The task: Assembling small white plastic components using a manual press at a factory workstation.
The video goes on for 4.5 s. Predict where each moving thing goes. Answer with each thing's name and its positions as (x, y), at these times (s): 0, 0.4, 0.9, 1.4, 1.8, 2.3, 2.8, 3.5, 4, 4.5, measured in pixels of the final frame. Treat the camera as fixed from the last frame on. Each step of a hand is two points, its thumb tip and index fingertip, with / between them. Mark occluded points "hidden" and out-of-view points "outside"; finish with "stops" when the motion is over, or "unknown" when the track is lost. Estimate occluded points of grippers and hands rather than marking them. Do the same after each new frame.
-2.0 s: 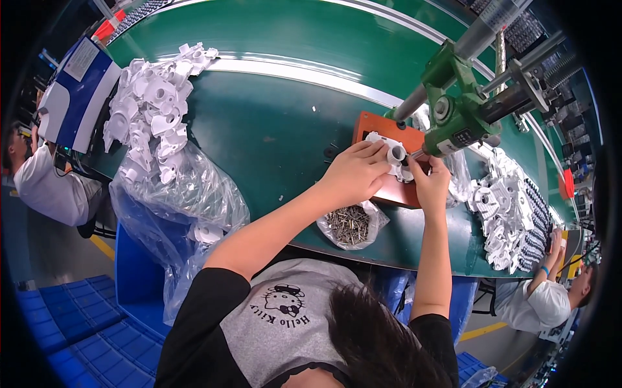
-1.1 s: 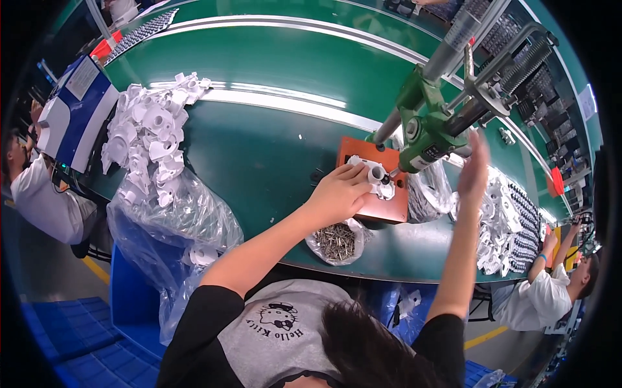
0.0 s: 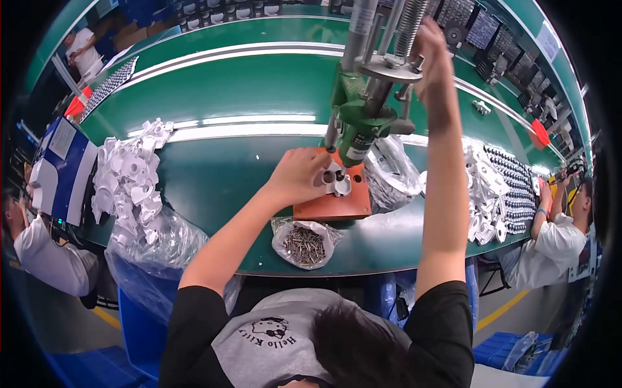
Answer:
metal press lever with red knob: (412, 70) (386, 49) stops
white plastic assembly: (332, 178) (271, 131) (320, 104) (320, 104) (320, 104) (320, 104) (320, 104) (320, 104) (320, 104) hidden
white plastic housing with socket: hidden hidden (144, 199) (268, 224) (299, 229) (360, 230) (325, 188) (326, 177) stops
white plastic cover plate: hidden hidden (444, 174) (297, 224) (315, 232) (369, 231) (332, 194) (338, 185) stops
small black insert: hidden hidden hidden hidden hidden hidden hidden hidden (388, 170) (344, 176)
left hand: (323, 184)/(321, 166) (305, 130)/(282, 103) (163, 216)/(152, 196) (260, 182)/(287, 211) (288, 190)/(306, 203) (295, 131)/(291, 130) (315, 210)/(311, 189) (314, 195)/(319, 182) (316, 196)/(322, 184) (330, 222)/(328, 191)
right hand: (427, 27)/(419, 13) (440, 173)/(446, 157) (443, 182)/(449, 158) (308, 242)/(291, 218) (306, 252)/(310, 212) (366, 240)/(371, 200) (374, 199)/(374, 175) (399, 171)/(398, 167) (390, 170)/(387, 160) (346, 180)/(349, 176)

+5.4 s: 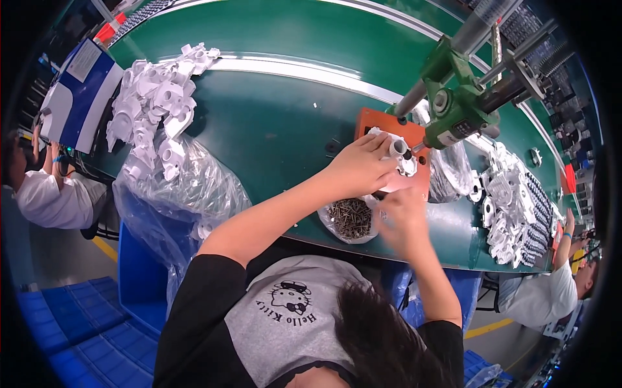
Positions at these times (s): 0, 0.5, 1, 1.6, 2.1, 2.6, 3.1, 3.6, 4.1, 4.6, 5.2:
metal press lever with red knob: (497, 48) (497, 48) (497, 48) (497, 48) (507, 44) (494, 202) (500, 52) stops
white plastic housing with socket: (397, 149) (399, 148) (399, 147) (399, 145) (406, 148) (411, 153) (400, 138) (429, 56) stops
white plastic cover plate: (406, 167) (408, 168) (408, 167) (409, 168) (410, 167) (404, 167) (386, 146) hidden hidden hidden hidden
white plastic housing with socket: hidden hidden hidden hidden hidden hidden hidden (177, 122) (242, 146) (391, 192) (391, 208)
white plastic cover plate: hidden hidden hidden hidden hidden hidden hidden (482, 210) (484, 207) (405, 185) (397, 201)
left hand: (388, 176)/(393, 159) (389, 177)/(395, 159) (391, 174)/(394, 159) (390, 174)/(396, 157) (385, 163)/(394, 143) (373, 158)/(385, 138) (382, 139)/(376, 113) (244, 102)/(229, 90) (230, 136)/(231, 135) (375, 211)/(377, 191) (380, 232)/(384, 204)
right hand: (380, 215)/(381, 209) (365, 221)/(365, 217) (417, 155)/(418, 155) (413, 158)/(416, 148) (552, 50)/(523, 29) (478, 298)/(473, 278) (509, 106)/(498, 92) (463, 201)/(472, 195) (475, 209)/(482, 203) (402, 206)/(406, 179) (404, 201)/(388, 189)

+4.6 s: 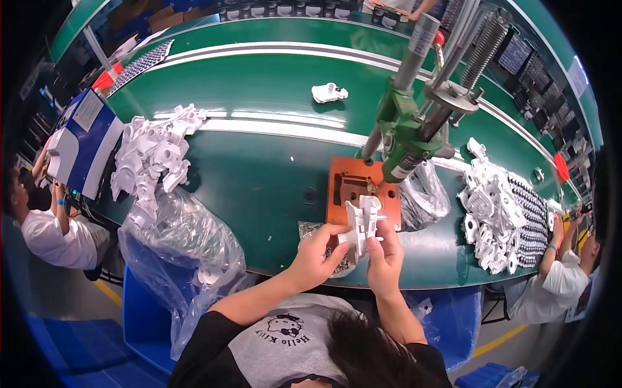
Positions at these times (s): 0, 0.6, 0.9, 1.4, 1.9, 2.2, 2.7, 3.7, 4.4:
white plastic housing with socket: (354, 227) (359, 241) (380, 244) (388, 238) (372, 189) (365, 189) (364, 189) (357, 189) (355, 190)
white plastic cover plate: (369, 219) (366, 234) (385, 260) (395, 250) (381, 198) (374, 200) stops
left hand: (345, 245)/(345, 228) (352, 263)/(352, 238) (357, 264)/(368, 248) (364, 255)/(373, 244) (359, 205)/(363, 194) (350, 206)/(355, 196) (361, 231)/(361, 204) (361, 211)/(360, 199) (358, 211)/(360, 199)
right hand: (367, 238)/(370, 214) (375, 233)/(359, 225) (389, 230)/(368, 228) (389, 233)/(374, 243) (403, 154)/(402, 151) (409, 155)/(409, 151) (385, 192)/(389, 190) (337, 272)/(335, 265) (358, 240)/(359, 236)

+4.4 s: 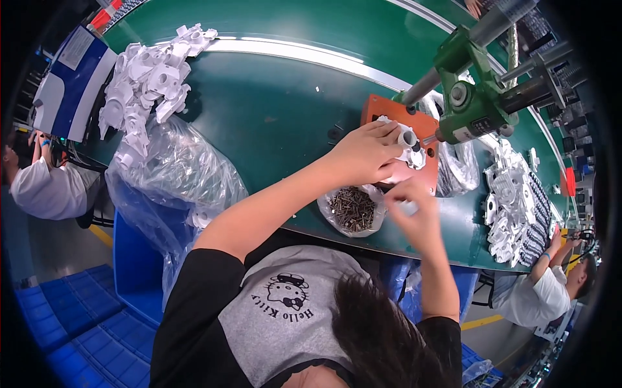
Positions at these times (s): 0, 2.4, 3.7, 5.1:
metal press lever with red knob: (513, 50) (538, 103) (517, 48) (517, 48)
white plastic housing with socket: (406, 142) (466, 168) (439, 39) (439, 39)
white plastic housing with socket: hidden hidden (286, 105) (404, 142)
white plastic cover plate: hidden hidden (439, 190) (415, 155)
left hand: (394, 164)/(398, 151) (402, 144)/(416, 121) (265, 100)/(270, 91) (380, 156)/(389, 149)
right hand: (390, 199)/(392, 195) (580, 100)/(574, 80) (454, 186)/(447, 163) (461, 152)/(458, 145)

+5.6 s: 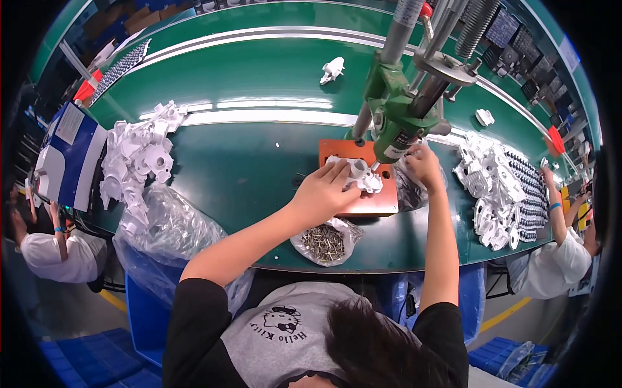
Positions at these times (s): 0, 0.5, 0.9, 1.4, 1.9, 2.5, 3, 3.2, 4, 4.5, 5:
left hand: (345, 191)/(348, 183) (351, 199)/(349, 187) (356, 198)/(349, 187) (355, 197)/(348, 185) (354, 194)/(350, 183) (352, 191)/(349, 182) stops
right hand: (408, 158)/(410, 154) (376, 172)/(379, 170) (377, 171)/(379, 151) (375, 167)/(375, 150) (373, 169)/(379, 153) (346, 246)/(344, 241) (339, 245)/(341, 240) (339, 242)/(340, 238) (343, 240)/(342, 235) (344, 238)/(342, 233) (350, 230)/(353, 224)

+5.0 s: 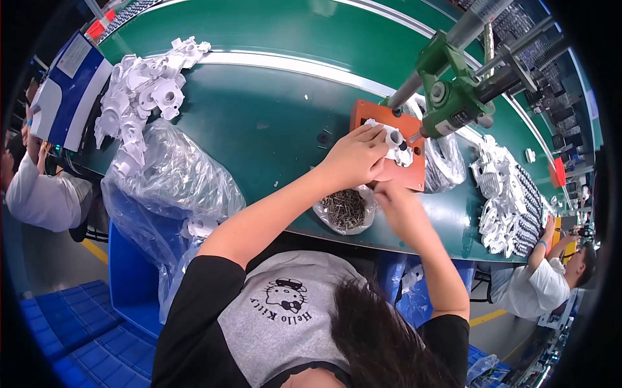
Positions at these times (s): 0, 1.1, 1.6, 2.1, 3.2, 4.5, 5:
metal press lever with red knob: (489, 47) (489, 47) (489, 47) (524, 155) (501, 41) stops
white plastic housing with socket: (394, 141) (397, 135) (399, 135) (403, 131) (344, 32) (398, 14) (398, 14)
white plastic cover plate: (403, 156) (402, 157) (401, 156) (399, 155) (355, 38) hidden hidden
white plastic housing with socket: hidden hidden hidden hidden hidden (330, 222) (348, 175)
white plastic cover plate: hidden hidden hidden hidden (492, 229) (359, 224) (366, 193)
left hand: (381, 156)/(382, 146) (384, 159)/(382, 150) (378, 158)/(380, 150) (375, 157)/(372, 151) (351, 85)/(332, 50) (356, 186)/(369, 197) (333, 147)/(358, 159)
right hand: (375, 199)/(378, 194) (409, 155)/(408, 145) (500, 93)/(490, 81) (489, 42)/(483, 40) (488, 233)/(503, 234) (386, 218)/(380, 205) (382, 207)/(373, 205)

